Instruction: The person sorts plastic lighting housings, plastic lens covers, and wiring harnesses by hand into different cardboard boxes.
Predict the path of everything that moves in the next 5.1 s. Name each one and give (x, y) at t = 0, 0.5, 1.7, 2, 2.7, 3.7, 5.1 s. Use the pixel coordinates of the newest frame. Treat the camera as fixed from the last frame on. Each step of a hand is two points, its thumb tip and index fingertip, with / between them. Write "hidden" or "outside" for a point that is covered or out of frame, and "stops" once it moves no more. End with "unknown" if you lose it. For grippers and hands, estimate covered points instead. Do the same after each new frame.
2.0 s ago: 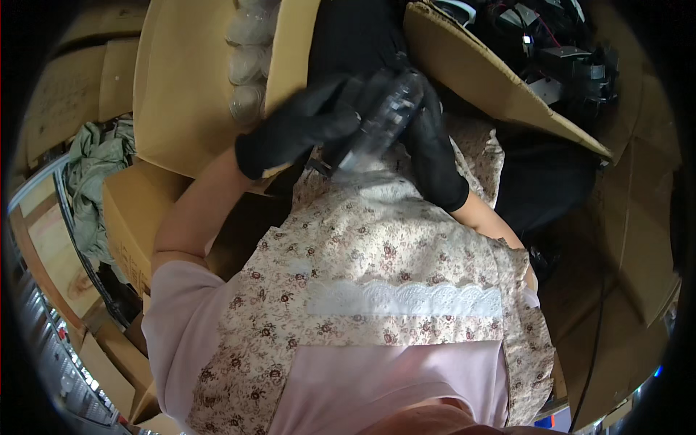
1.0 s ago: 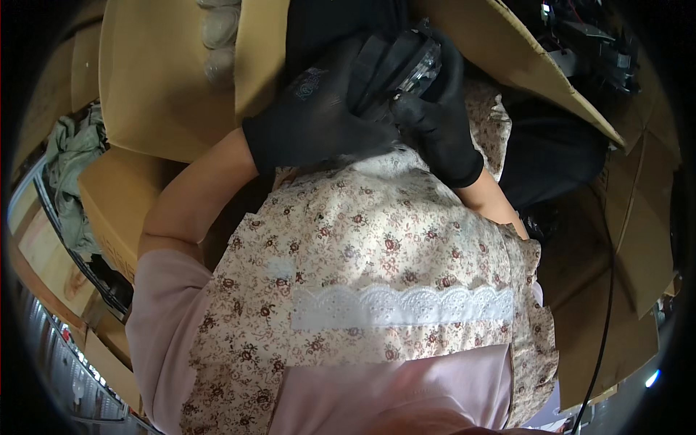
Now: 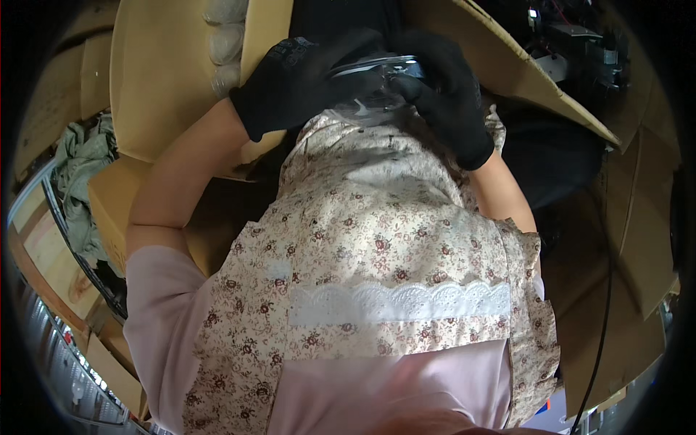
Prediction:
black lamp housing with clear cover and wires: (372, 78) (376, 85) (362, 114) (363, 118) (350, 113) (377, 113) (372, 91)
left hand: (351, 80)/(359, 32) (356, 109)/(356, 54) (339, 110)/(347, 83) (350, 104)/(362, 89) (336, 114)/(353, 85) (344, 161)/(342, 131) (363, 96)/(367, 50)
right hand: (398, 79)/(401, 42) (408, 98)/(439, 47) (392, 102)/(386, 95) (392, 102)/(384, 96) (373, 123)/(378, 102) (385, 150)/(386, 128) (394, 101)/(406, 76)

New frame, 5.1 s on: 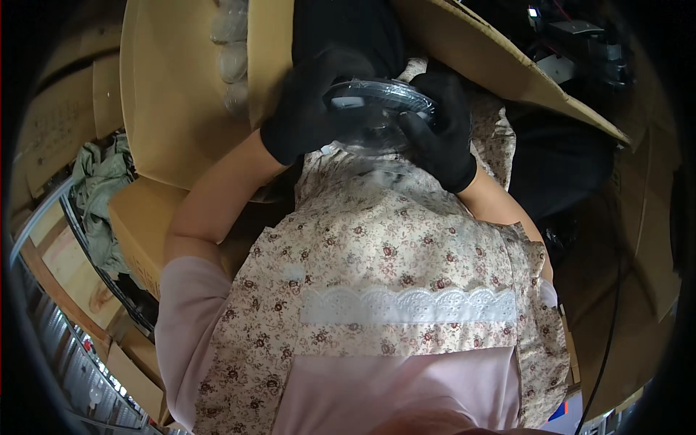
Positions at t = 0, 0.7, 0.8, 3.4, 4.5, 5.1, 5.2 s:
black lamp housing with clear cover and wires: (378, 109) (388, 115) (391, 112) (608, 32) outside (609, 25) (601, 50)
left hand: (370, 113)/(369, 69) (364, 137)/(365, 81) (366, 138)/(371, 77) (255, 68)/(247, 72) (223, 16)/(224, 15) unknown
right hand: (401, 116)/(411, 91) (407, 146)/(433, 97) (409, 143)/(442, 94) unknown

